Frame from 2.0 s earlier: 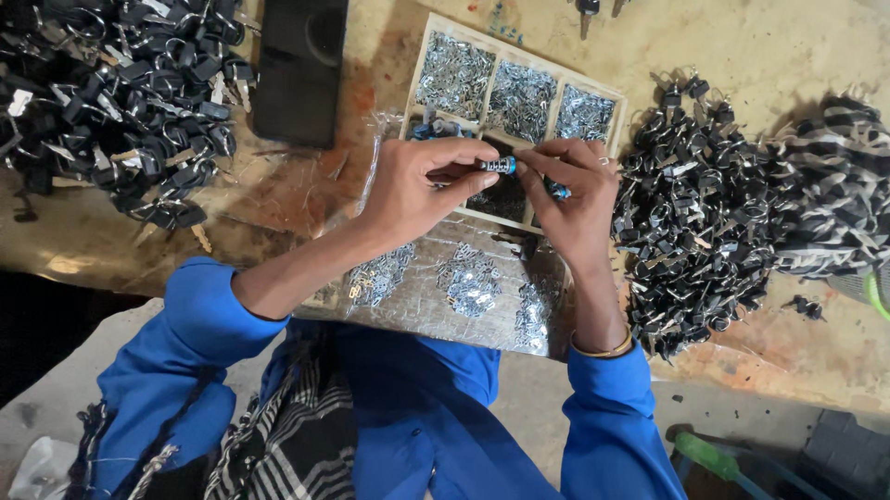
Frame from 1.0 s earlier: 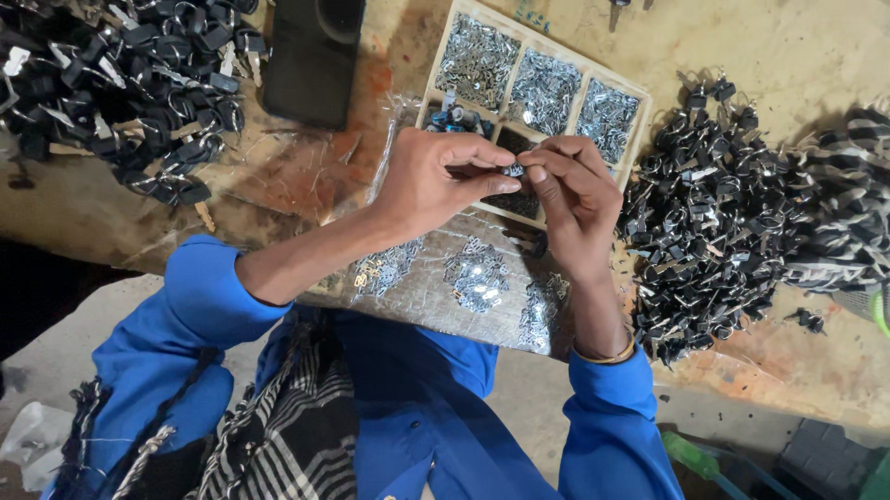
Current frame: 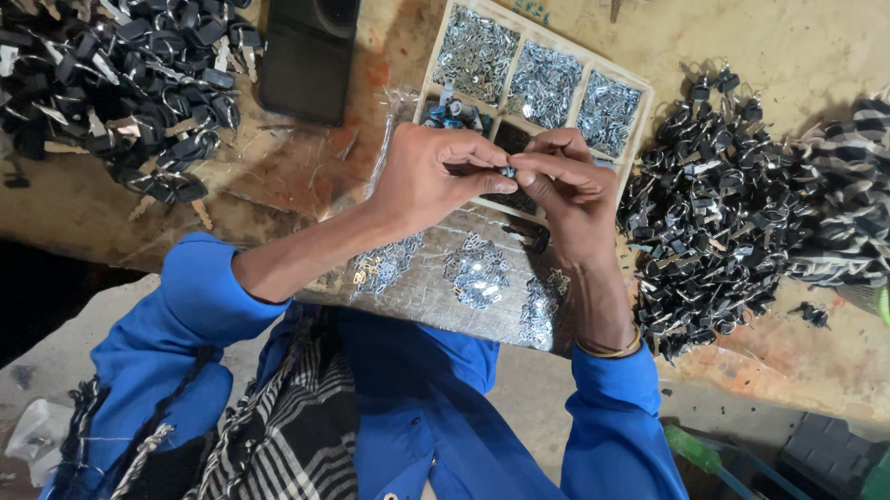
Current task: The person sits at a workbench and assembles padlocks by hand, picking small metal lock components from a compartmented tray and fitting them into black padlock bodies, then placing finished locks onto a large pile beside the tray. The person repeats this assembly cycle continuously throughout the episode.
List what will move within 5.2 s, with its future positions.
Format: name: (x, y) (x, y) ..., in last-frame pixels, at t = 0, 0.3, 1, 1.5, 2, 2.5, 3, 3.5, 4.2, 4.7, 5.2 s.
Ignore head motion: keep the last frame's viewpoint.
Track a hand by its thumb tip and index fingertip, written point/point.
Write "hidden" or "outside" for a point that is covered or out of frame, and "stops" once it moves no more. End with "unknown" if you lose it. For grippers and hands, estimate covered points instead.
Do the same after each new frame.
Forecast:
right hand: (514, 181)/(516, 159) (532, 180)/(537, 164) (522, 166)/(522, 157) (533, 161)/(537, 147) (529, 166)/(535, 157) (534, 160)/(540, 148) (530, 167)/(535, 152) (522, 170)/(527, 156) (524, 184)/(527, 168) (522, 180)/(524, 170) (530, 174)/(531, 159)

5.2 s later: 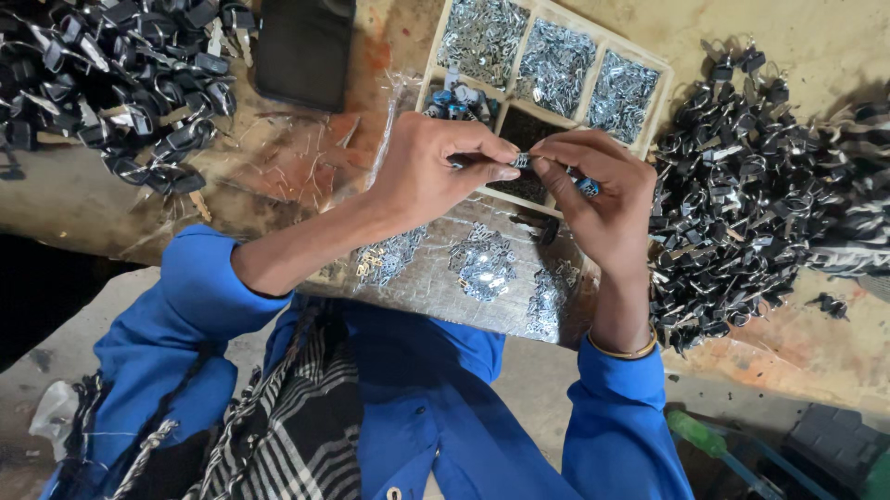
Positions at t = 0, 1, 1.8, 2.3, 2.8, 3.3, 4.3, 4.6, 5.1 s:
grey lock cylinder with blue end: (520, 161) (529, 158) (524, 154) (478, 221) (415, 326) (426, 325) (436, 333) (433, 326) (431, 321)
left hand: (510, 167)/(512, 154) (512, 168)/(513, 151) (508, 164)/(509, 148) (458, 231)/(455, 218) (405, 338)/(404, 311) (417, 337)/(414, 319) (428, 346)/(425, 328) (424, 339)/(419, 323) (423, 336)/(416, 319)
right hand: (540, 163)/(541, 148) (549, 168)/(559, 149) (580, 195)/(578, 178) (542, 264)/(546, 251) (449, 344)/(463, 318) (465, 343)/(469, 338) (510, 328)/(525, 315) (484, 343)/(524, 314) (476, 353)/(485, 353)

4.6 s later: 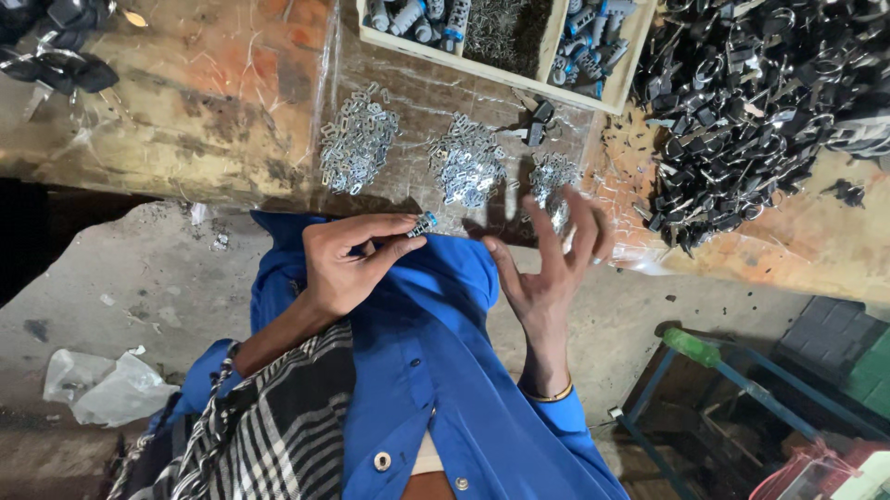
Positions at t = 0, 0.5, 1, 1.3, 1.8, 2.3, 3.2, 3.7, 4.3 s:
grey lock cylinder with blue end: (423, 225) (421, 221) (424, 215) (424, 217) (415, 217) (414, 214) (391, 210) (423, 216) (420, 221)
left hand: (415, 240)/(407, 222) (413, 238)/(404, 218) (419, 232)/(408, 213) (419, 236)/(410, 214) (408, 234)/(400, 213) (407, 231)/(398, 212) (382, 226)/(378, 207) (414, 234)/(408, 214) (406, 240)/(403, 221)
right hand: (481, 239)/(523, 202) (473, 250)/(482, 247) (448, 226)/(451, 223) (443, 223)/(461, 215) (444, 235)/(453, 211) (429, 226)/(440, 215) (428, 230)/(432, 223) (432, 228)/(445, 219) (425, 242)/(425, 227)

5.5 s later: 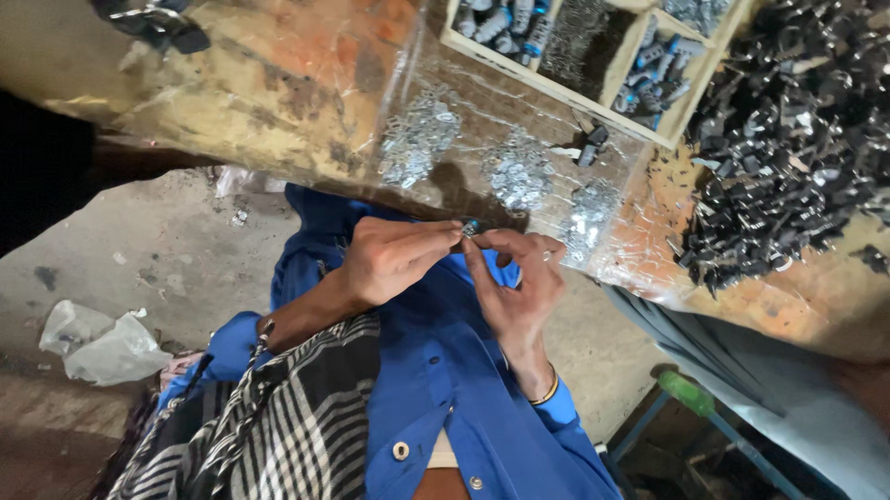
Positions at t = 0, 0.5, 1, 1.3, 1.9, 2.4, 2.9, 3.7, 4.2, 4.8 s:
grey lock cylinder with blue end: (469, 229) (478, 242) (473, 248) (463, 232) (468, 224) (480, 244) (476, 231) (468, 273) hidden hidden
black-headed keys on a ring: (590, 144) (590, 144) (590, 144) (590, 144) (590, 144) (590, 144) (642, 195) (511, 280) hidden hidden
left hand: (447, 246)/(449, 234) (462, 256)/(464, 240) (463, 262)/(461, 243) (448, 244)/(448, 227) (458, 241)/(454, 219) (459, 253)/(467, 240) (471, 232)/(476, 216) (459, 276)/(454, 251) (472, 281)/(469, 254) (617, 100)/(635, 97)
right hand: (470, 245)/(490, 237) (483, 259)/(505, 250) (525, 253)/(542, 239) (520, 261)/(531, 254) (478, 241)/(489, 239) (467, 256)/(487, 235) (625, 192)/(652, 175) (499, 286)/(506, 278) (730, 134)/(723, 107) (742, 210)/(752, 239)

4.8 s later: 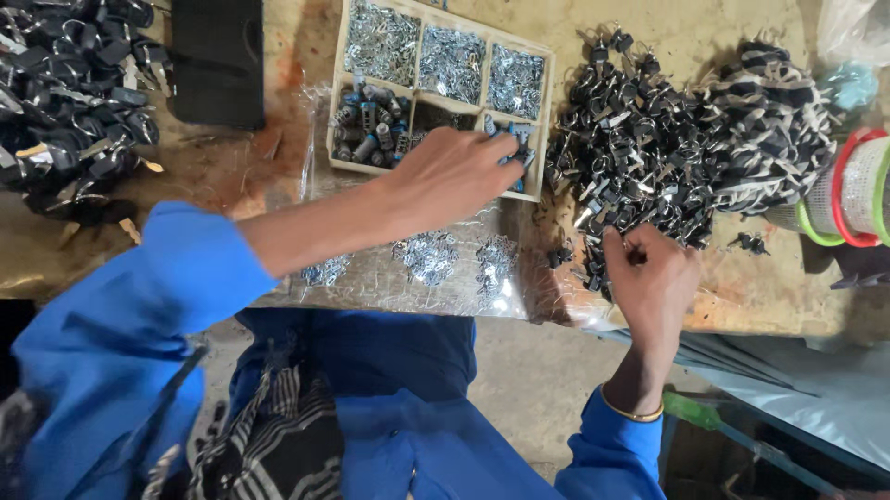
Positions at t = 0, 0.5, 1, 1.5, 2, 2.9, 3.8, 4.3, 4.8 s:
black-headed keys on a ring: (636, 256) (492, 200) (484, 199) stops
left hand: (482, 172)/(494, 168) (524, 152)/(521, 137) (443, 127)/(441, 101) (437, 122)/(437, 98) (437, 127)/(433, 95) (441, 130)/(434, 112) stops
right hand: (610, 231)/(627, 251) (492, 213)/(502, 195) (477, 156)/(481, 138) (466, 130)/(475, 120) (467, 106)/(461, 98) (455, 114)/(449, 103) (456, 117)/(459, 102) (459, 120)/(460, 107) (463, 122)/(454, 94)

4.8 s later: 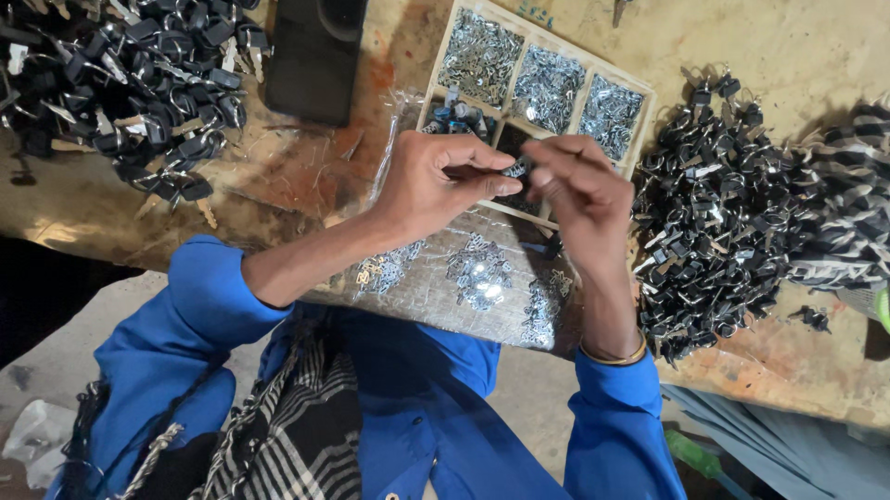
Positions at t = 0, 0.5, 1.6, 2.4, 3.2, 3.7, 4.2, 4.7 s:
right hand: (534, 178)/(531, 152) (538, 164)/(542, 160) (526, 176)/(522, 166) (526, 181)/(529, 167) (517, 179)/(525, 169) (532, 169)/(532, 156) (524, 173)/(523, 155) (532, 153)/(536, 146)

